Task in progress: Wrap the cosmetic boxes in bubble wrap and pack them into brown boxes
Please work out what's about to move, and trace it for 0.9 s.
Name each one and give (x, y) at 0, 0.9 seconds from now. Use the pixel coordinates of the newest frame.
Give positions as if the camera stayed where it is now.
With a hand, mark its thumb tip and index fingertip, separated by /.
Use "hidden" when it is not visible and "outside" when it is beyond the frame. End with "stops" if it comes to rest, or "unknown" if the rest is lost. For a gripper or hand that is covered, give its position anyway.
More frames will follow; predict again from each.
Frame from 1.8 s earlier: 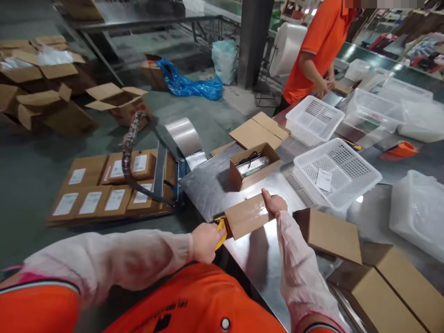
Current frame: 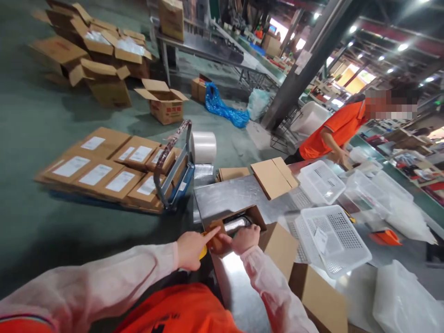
left hand: (193, 264)/(218, 228) (197, 252)/(218, 218)
right hand: (221, 232)/(237, 230) (222, 235)/(246, 217)

